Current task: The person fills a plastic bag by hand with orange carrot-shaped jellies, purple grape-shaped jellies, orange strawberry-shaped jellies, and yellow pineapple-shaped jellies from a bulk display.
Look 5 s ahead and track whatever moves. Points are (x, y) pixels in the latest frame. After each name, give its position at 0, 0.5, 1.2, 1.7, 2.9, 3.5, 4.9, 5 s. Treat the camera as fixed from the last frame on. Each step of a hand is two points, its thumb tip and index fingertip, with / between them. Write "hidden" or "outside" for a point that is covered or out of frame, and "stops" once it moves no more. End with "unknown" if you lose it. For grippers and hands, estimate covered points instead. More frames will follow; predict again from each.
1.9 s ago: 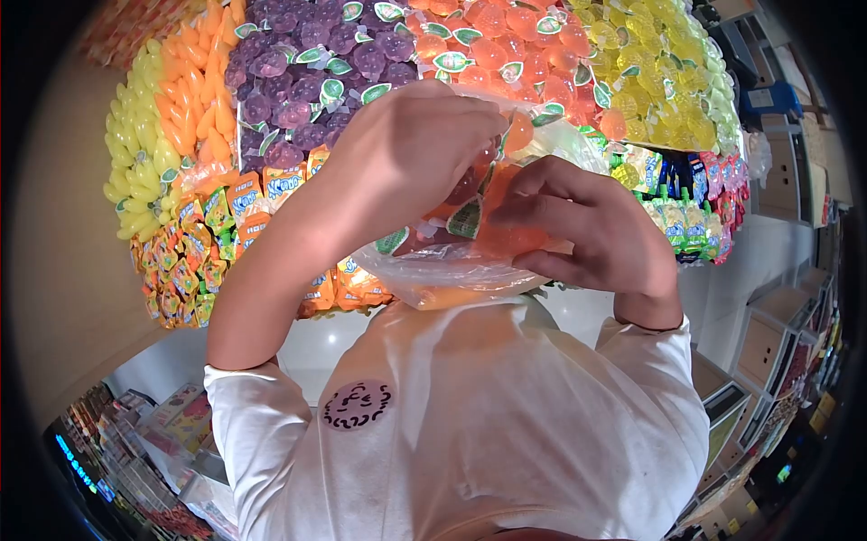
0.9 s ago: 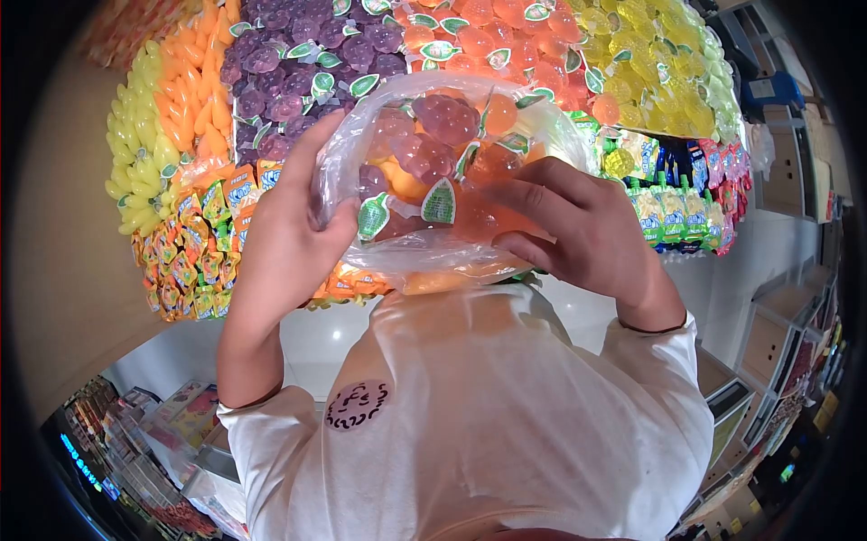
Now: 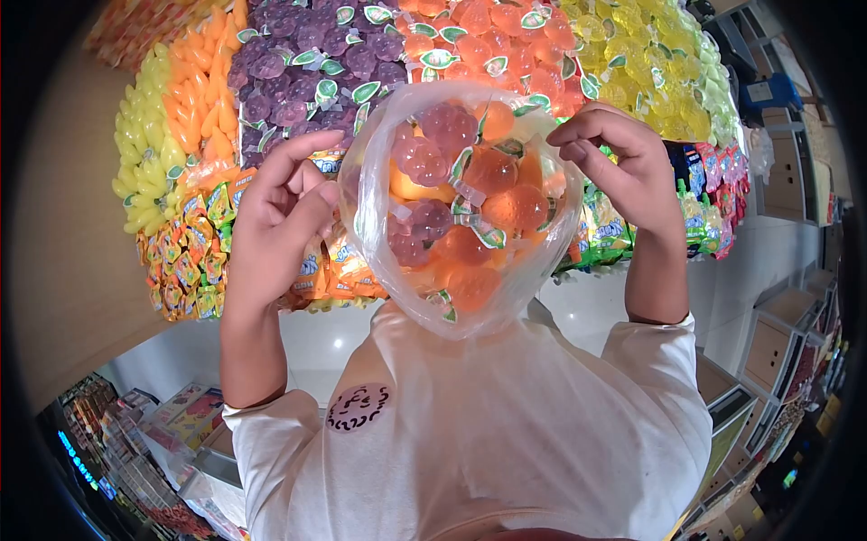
clear plastic bag: (461, 206) (461, 206) (461, 206) (461, 206) (461, 206) (467, 209) (615, 331) (678, 327)
purple grape-shaped jelly: hidden (340, 64) (357, 53) (438, 231) (711, 218) stops
orange strawberry-shaped jelly: hidden (499, 45) (496, 42) (581, 128) (724, 198) stops
left hand: (334, 190)/(335, 135) (354, 71)/(341, 55) (367, 60)/(349, 38) (387, 230)/(416, 168) (368, 318)/(372, 294) (382, 204)/(353, 144) (314, 198)/(355, 206) (531, 250)/(548, 278)
right hand: (569, 151)/(557, 145) (501, 62)/(503, 47) (498, 54)/(511, 31) (576, 159)/(584, 96) (582, 157)/(586, 153) (563, 175)/(565, 190) (796, 288)/(774, 283) (808, 292)/(790, 287)

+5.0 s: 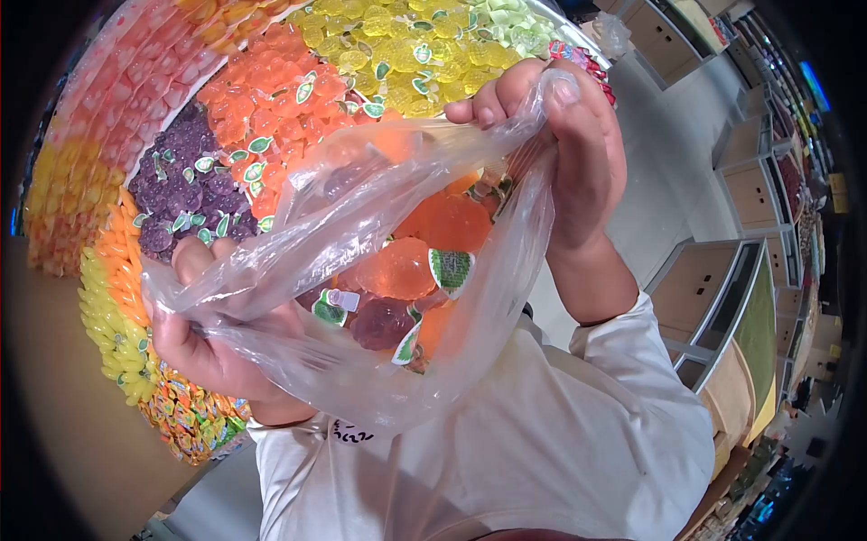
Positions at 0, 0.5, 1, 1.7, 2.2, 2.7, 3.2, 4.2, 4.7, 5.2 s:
clear plastic bag: (386, 264) (568, 99) (521, 92) (529, 97) stops
yellow pineapple-shaped jelly: hidden hidden hidden hidden (448, 45) (448, 45) (421, 46) (499, 96) (483, 114) (483, 114)
yellow pineapple-shaped jelly: hidden hidden hidden hidden hidden hidden (443, 31) (542, 76) (524, 75) (524, 75)
left hand: (162, 299)/(184, 304) (439, 28)/(455, 41) (435, 52)/(452, 64) (466, 81)/(447, 76) (413, 66)/(396, 58) (444, 67)/(431, 43) (431, 60)/(409, 46) (536, 78)/(538, 44) (441, 21)/(429, 17) (426, 49)/(410, 35)
right hand: (557, 81)/(507, 107) (646, 17)/(621, 20) (577, 25)/(567, 34) (591, 43)/(594, 42) (576, 5)/(574, 13) (452, 43)/(432, 26) (456, 34)/(439, 13) (594, 49)/(576, 35) (493, 2)/outside (455, 27)/(452, 8)

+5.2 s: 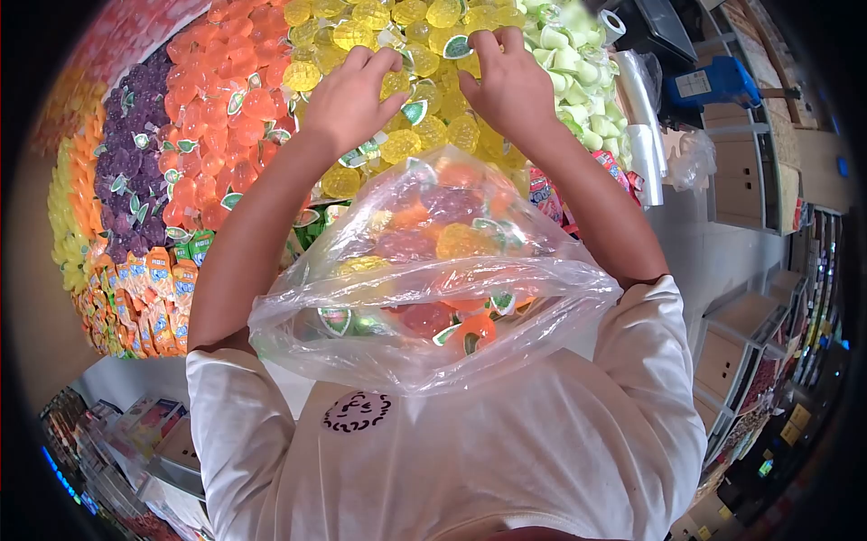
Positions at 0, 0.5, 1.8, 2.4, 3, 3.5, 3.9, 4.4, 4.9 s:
clear plastic bag: (433, 277) (433, 277) (433, 277) (433, 277) (433, 277) (433, 277) (433, 277) (433, 277) (432, 259)
yellow pineapple-shaped jelly: (390, 81) (364, 70) (380, 334) (380, 334) (380, 334) (380, 334) hidden hidden hidden
yellow pineapple-shaped jelly: (474, 64) (489, 64) (527, 273) (527, 273) (527, 273) (527, 273) hidden hidden hidden
yellow pineapple-shaped jelly: hidden hidden hidden (353, 112) (337, 112) (286, 207) (409, 322) (427, 308) (424, 314)
yellow pineapple-shaped jelly: hidden hidden hidden (452, 47) (478, 55) (548, 134) (482, 315) (484, 290) (480, 285)
left hand: (399, 97)/(389, 66) (377, 87)/(359, 49) (357, 241)/(362, 207) (346, 121)/(362, 91) (335, 128)/(334, 93) (277, 210)/(266, 150) (411, 369)/(431, 333) (422, 339)/(424, 293) (375, 347)/(321, 290)
right hand: (463, 78)/(478, 48) (486, 80)/(498, 29) (544, 252)/(535, 204) (455, 70)/(442, 36) (470, 76)/(475, 29) (537, 154)/(543, 104) (505, 330)/(465, 318) (510, 314)/(475, 283) (501, 312)/(461, 278)

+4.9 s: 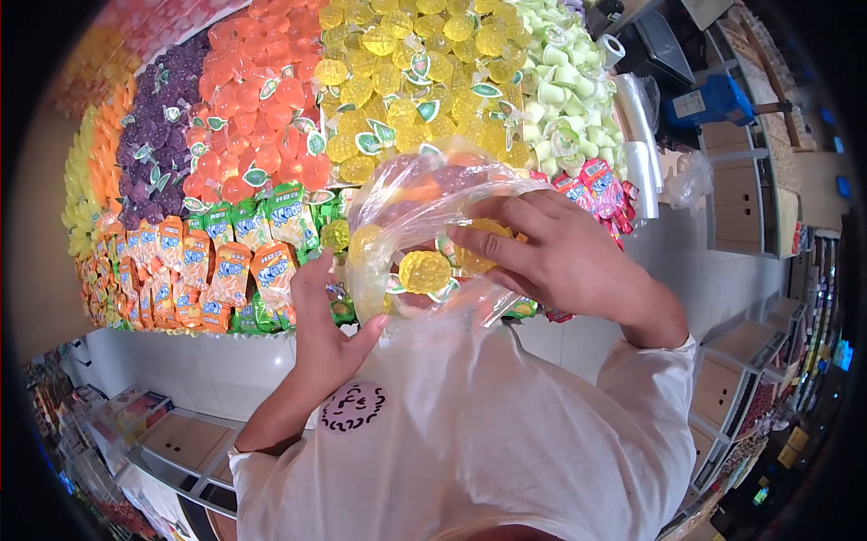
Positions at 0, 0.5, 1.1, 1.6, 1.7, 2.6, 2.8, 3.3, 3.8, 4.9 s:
clear plastic bag: (436, 237) (433, 235) (418, 247) (425, 248) (423, 246) (450, 264) stops
yellow pineapple-shaped jelly: hidden hidden hidden hidden hidden hidden hidden (378, 42) (332, 75) (442, 293)
yellow pineapple-shaped jelly: hidden hidden hidden hidden hidden hidden hidden (439, 65) (558, 74) (481, 247)
left hand: (375, 317)/(332, 250) (370, 325)/(358, 272) (342, 318)/(338, 262) (304, 303)/(292, 223) (296, 302)/(288, 228) (219, 310)/(270, 218) (312, 137)/(320, 116) (373, 56)/(396, 30) (335, 98)/(335, 41) (425, 336)/(454, 301)
right hand: (499, 274)/(463, 233) (508, 282)/(472, 232) (528, 299)/(486, 234) (562, 275)/(543, 257) (572, 288)/(556, 274) (621, 247)/(608, 198) (529, 107)/(522, 84) (429, 86)/(435, 55) (552, 94)/(552, 57) (547, 311)/(516, 268)

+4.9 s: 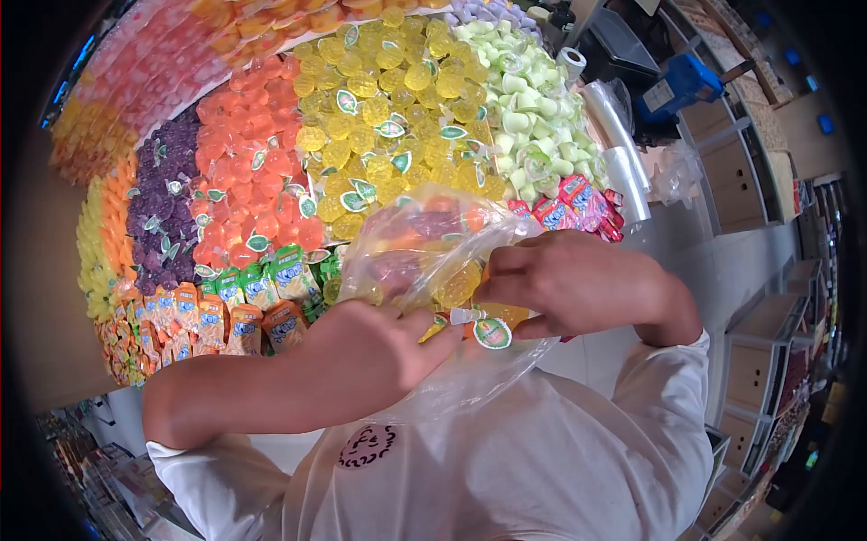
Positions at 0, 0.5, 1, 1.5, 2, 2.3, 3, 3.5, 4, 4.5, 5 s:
yellow pineapple-shaped jelly: (431, 329) (412, 314) (412, 314) (412, 314) (412, 314) (412, 314) hidden hidden hidden hidden hidden
yellow pineapple-shaped jelly: hidden hidden hidden (356, 135) (336, 145) (324, 166) (404, 318) (385, 291) stops
yellow pineapple-shaped jelly: hidden hidden hidden (447, 87) (465, 107) (488, 143) (475, 342) (456, 355) stops
yellow pineapple-shaped jelly: hidden hidden hidden hidden hidden hidden hidden hidden (332, 155) (334, 155) (307, 179)
yellow pineapple-shaped jelly: hidden hidden hidden hidden hidden hidden hidden hidden (462, 113) (464, 110) (488, 129)
left hand: (415, 369)/(437, 334) (373, 338)/(342, 328) (349, 245)/(329, 234) (356, 148)/(371, 126) (332, 158)/(339, 122) (323, 190)/(325, 140) (380, 338)/(420, 310) (355, 325)/(405, 282) (326, 172)/(326, 156) (323, 168)/(342, 141) (319, 206)/(301, 152)
right hand: (529, 330)/(492, 296) (522, 313)/(507, 286) (497, 152)/(487, 138) (444, 104)/(442, 76) (460, 103)/(464, 69) (490, 167)/(484, 125) (507, 360)/(466, 344) (494, 337)/(464, 319) (477, 128)/(471, 102) (461, 121)/(459, 95) (493, 140)/(489, 112)

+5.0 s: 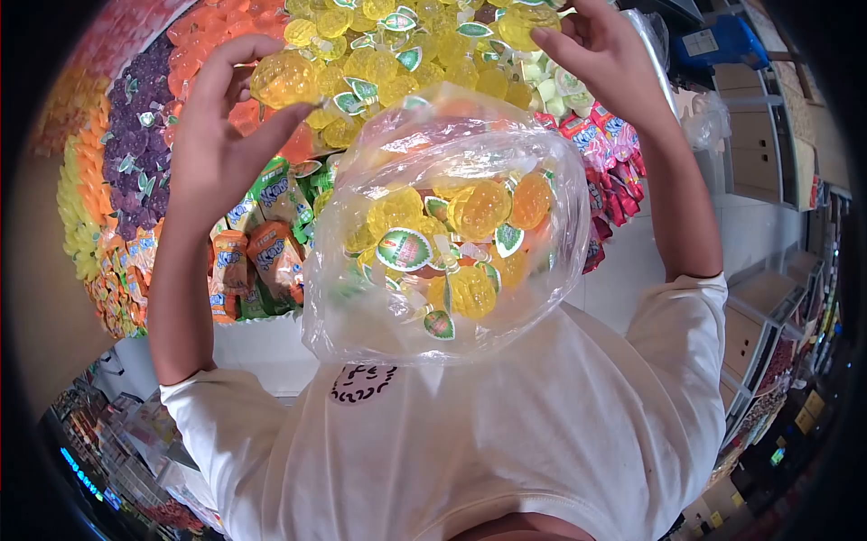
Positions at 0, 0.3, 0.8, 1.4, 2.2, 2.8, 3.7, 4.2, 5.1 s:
yellow pineapple-shaped jelly: (286, 78) (442, 290) (438, 228) (437, 236) stops
yellow pineapple-shaped jelly: (528, 26) (568, 284) (511, 267) (511, 261) (511, 261) (511, 261) hidden hidden hidden
yellow pineapple-shaped jelly: hidden hidden hidden hidden (378, 65) (326, 49) (442, 316) (434, 311) (434, 311)
yellow pineapple-shaped jelly: hidden hidden hidden hidden (492, 85) (551, 58) (505, 260) stops
left hand: (301, 110)/(277, 46) (420, 328)/(450, 245) (422, 266)/(462, 199) (377, 204)/(404, 155) (389, 70)/(380, 46) (320, 61)/(311, 25) (410, 319)/(433, 283) unknown
right hand: (537, 39)/(531, 6) (584, 313)/(563, 237) (539, 295)/(512, 267) (551, 176)/(534, 160) (510, 102)/(488, 68) (560, 72)/(559, 29) (552, 251)/(526, 200) (752, 277)/(747, 185) unknown

